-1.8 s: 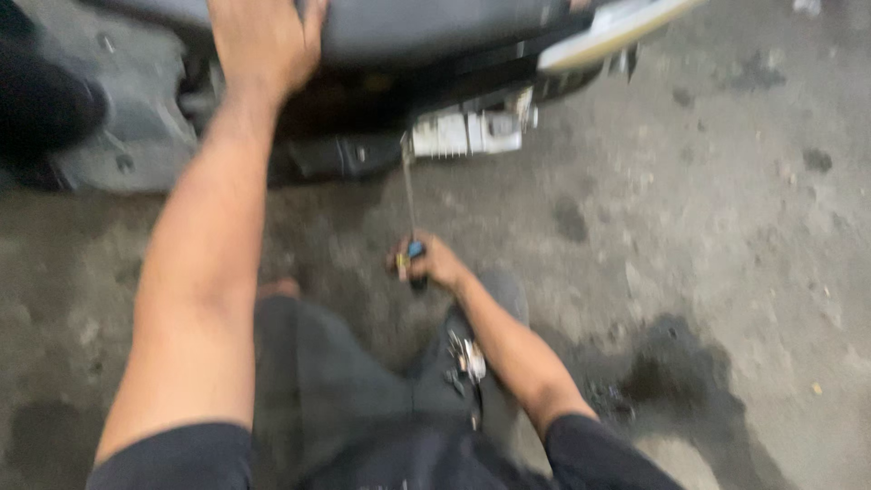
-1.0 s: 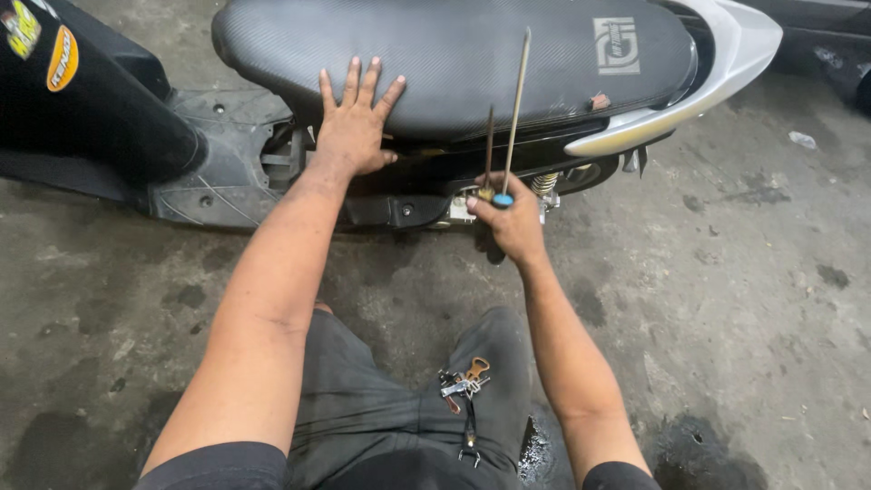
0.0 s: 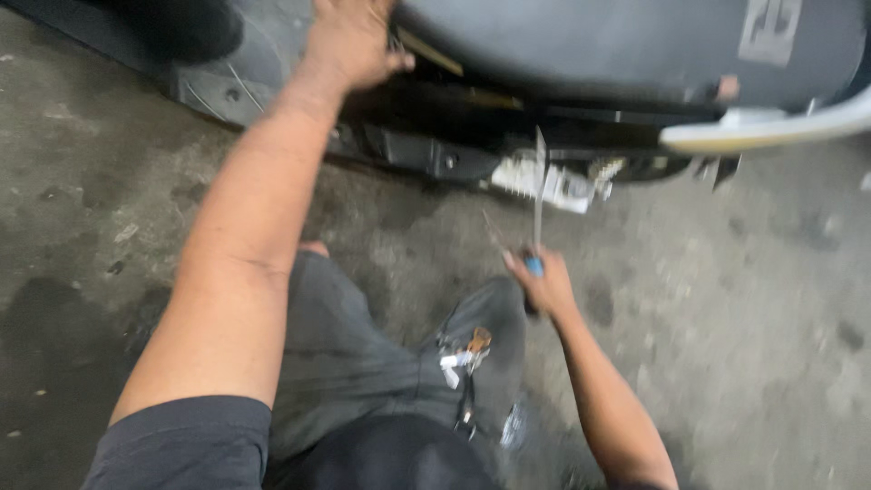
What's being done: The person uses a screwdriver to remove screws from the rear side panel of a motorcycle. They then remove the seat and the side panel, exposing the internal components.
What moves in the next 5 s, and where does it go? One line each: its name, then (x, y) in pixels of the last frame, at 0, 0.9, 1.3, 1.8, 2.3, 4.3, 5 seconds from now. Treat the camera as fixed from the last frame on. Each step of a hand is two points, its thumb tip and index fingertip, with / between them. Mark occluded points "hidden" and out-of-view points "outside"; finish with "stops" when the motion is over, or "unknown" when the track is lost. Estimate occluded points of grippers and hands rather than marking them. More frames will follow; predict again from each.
long screwdriver with blue and black handle: (538, 231) (537, 255) (484, 105) (470, 231) (430, 266) (648, 227) (656, 200)
short screwdriver with yellow handle: (506, 253) (507, 276) (442, 137) (452, 256) (445, 284) (476, 312) (476, 312)
right hand: (506, 262)/(518, 264) (495, 279)/(509, 268) (433, 157)/(439, 162) (437, 260)/(442, 256) (439, 296)/(440, 286) (638, 209)/(629, 195) (661, 180)/(657, 160)

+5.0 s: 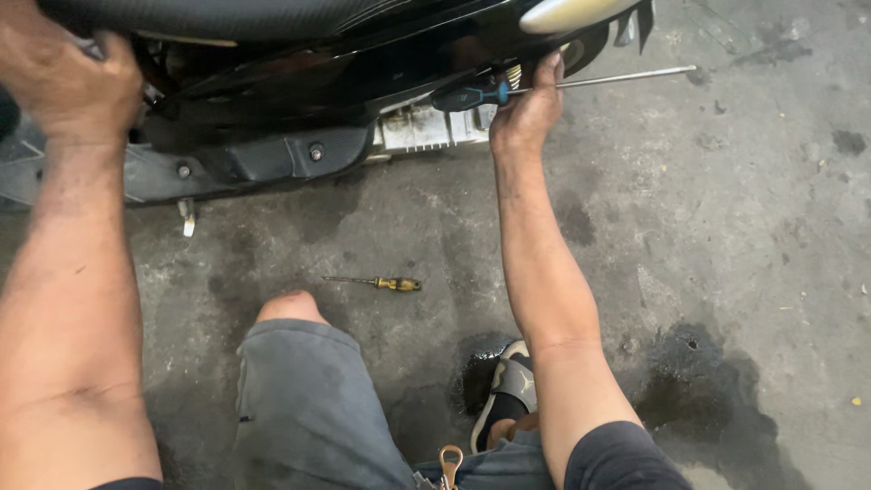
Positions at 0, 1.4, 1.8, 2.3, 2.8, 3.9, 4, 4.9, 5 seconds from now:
long screwdriver with blue and black handle: (561, 86) (529, 129) (537, 124) (543, 126) (526, 119) (535, 113) stops
left hand: (94, 60)/outside (94, 53)/(83, 32) (425, 157)/(433, 134) (530, 122)/(522, 103) (529, 108)/(525, 92) (547, 107)/(544, 107) (549, 107)/(547, 105) (549, 88)/(547, 88) (549, 87)/(549, 87)
right hand: (556, 58)/(546, 35) (555, 87)/(551, 57) (548, 65)/(538, 54) (540, 66)/(537, 58) (537, 66)/(538, 54) (537, 153)/(545, 115) (525, 158)/(531, 128) (523, 144)/(538, 114) (523, 140)/(535, 106)

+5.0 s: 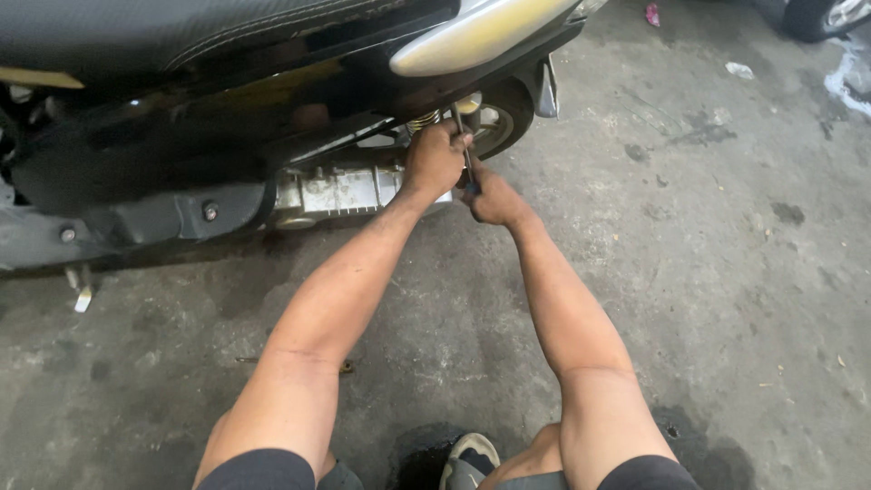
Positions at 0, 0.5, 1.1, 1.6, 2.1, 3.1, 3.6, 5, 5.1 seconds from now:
long screwdriver with blue and black handle: (465, 158) (474, 173) (483, 147) (476, 151) (479, 150) (376, 220) (384, 221) (374, 212) (374, 211)
left hand: (469, 135)/(470, 136) (469, 135)/(469, 136) (462, 110)/(462, 104) (456, 107)/(458, 98) (456, 107)/(463, 96) (293, 169)/(294, 177) (309, 176)/(307, 174) (339, 160)/(338, 159) (341, 160)/(339, 159)
right hand: (456, 190)/(465, 156) (463, 172)/(465, 148) (474, 153)/(475, 147) (471, 157)/(474, 151) (468, 160)/(485, 156) (361, 214)/(366, 209) (365, 212)/(374, 208) (355, 192)/(354, 187) (355, 191)/(353, 185)

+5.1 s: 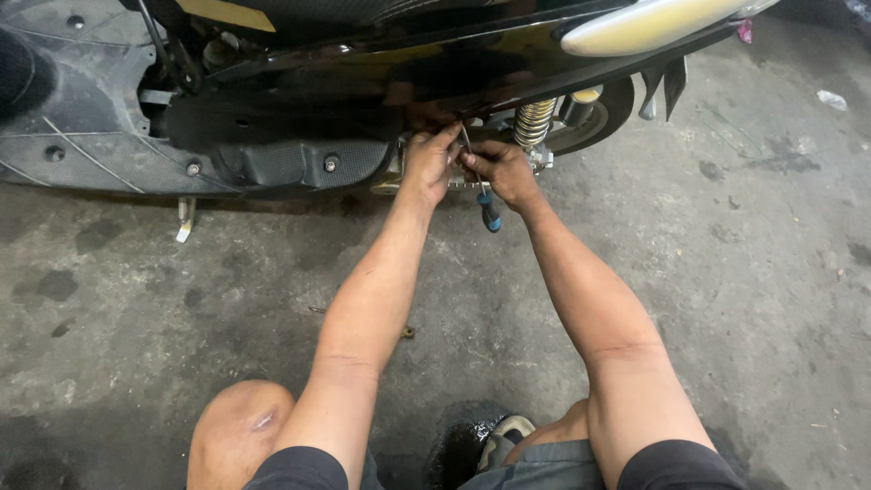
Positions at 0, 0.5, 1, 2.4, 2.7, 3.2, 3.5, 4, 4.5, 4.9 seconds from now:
long screwdriver with blue and black handle: (479, 180) (472, 176) (469, 173) (470, 189) (470, 188) (475, 190) (476, 191) (469, 191) (492, 225) (452, 216)
left hand: (457, 124)/(455, 124) (469, 127)/(470, 124) (466, 124)/(468, 121) (467, 141)/(469, 142) (468, 141)/(471, 137) (469, 133)/(472, 134) (465, 132)/(472, 134) (462, 130)/(468, 131) (454, 134)/(467, 137) (425, 174)/(433, 173)
right hand: (466, 158)/(462, 151) (468, 180)/(471, 169) (479, 202)/(476, 183) (458, 205)/(466, 190) (462, 187)/(473, 180) (460, 184)/(475, 176) (459, 177)/(466, 176) (458, 175)/(466, 167) (482, 211)/(484, 208) (432, 178)/(425, 180)

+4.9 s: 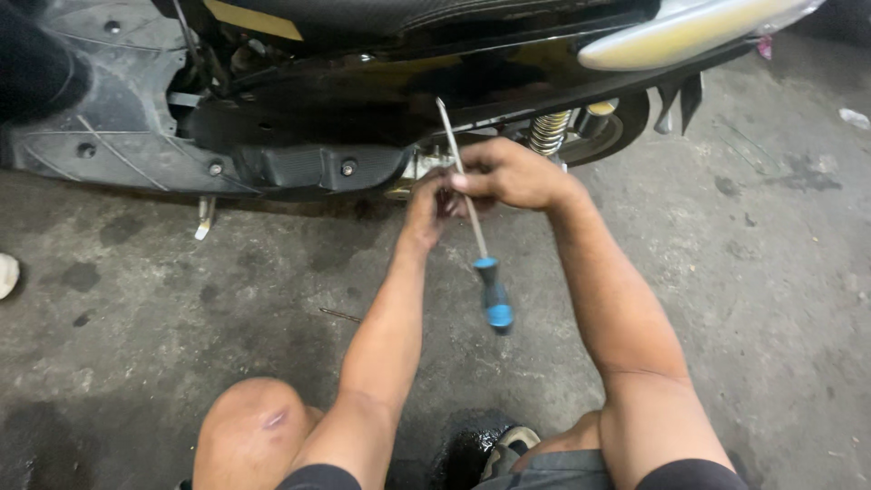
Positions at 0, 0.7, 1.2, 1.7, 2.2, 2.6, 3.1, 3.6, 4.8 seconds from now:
long screwdriver with blue and black handle: (474, 218) (417, 206) (412, 208) (407, 209) (401, 210) (393, 214) (379, 220) (422, 216) (435, 217)
left hand: (446, 176)/(454, 175) (408, 153)/(381, 112) (435, 203)/(407, 168) (430, 174)/(418, 152) (428, 169)/(417, 138) (421, 159)/(404, 131) (420, 143)/(394, 114) (436, 120)/(417, 87) (423, 46)/(399, 45)
right hand: (457, 180)/(449, 182) (410, 124)/(404, 139) (410, 118)/(406, 134) (377, 282)/(360, 263) (352, 366)/(356, 342) (367, 389)/(348, 330) (376, 254)/(357, 254) (391, 203)/(383, 193) (421, 191)/(402, 177)

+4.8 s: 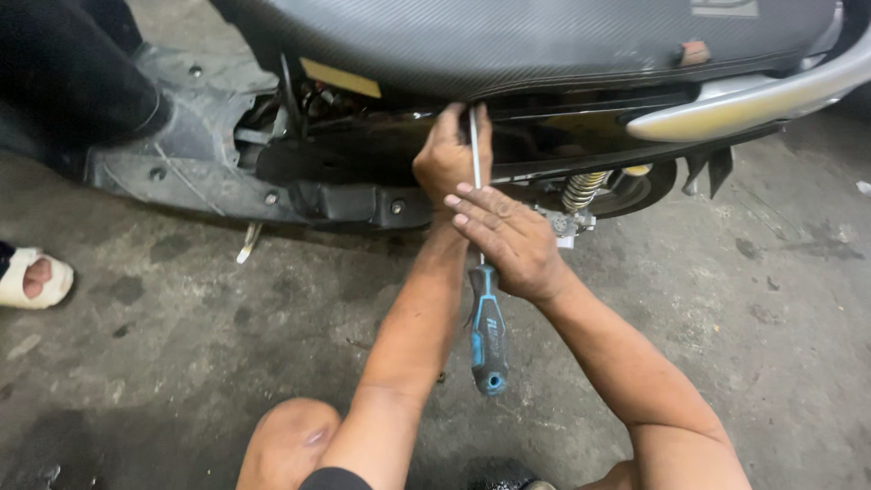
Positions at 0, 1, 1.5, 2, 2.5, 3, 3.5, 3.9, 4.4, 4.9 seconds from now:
long screwdriver with blue and black handle: (482, 252) (337, 270) (223, 143) (222, 51) (216, 61) (187, 51) (184, 50) (173, 58) (180, 63) (179, 64)
left hand: (480, 103)/(459, 101) (328, 187)/(335, 181) (322, 167)/(295, 138) (294, 114)/(295, 114) (300, 107)/(305, 119) (308, 102)/(302, 100) (148, 72)/(177, 81) (132, 31)/(142, 47) (147, 25)/(159, 56) (162, 39)/(178, 47)
right hand: (475, 228)/(461, 214) (353, 247)/(320, 225) (245, 161)/(218, 93) (180, 51)/outside (175, 49)/outside (117, 54)/(138, 5) (139, 19)/(151, 45) (237, 114)/(231, 74) (277, 111)/(265, 100) (270, 113)/(265, 98)

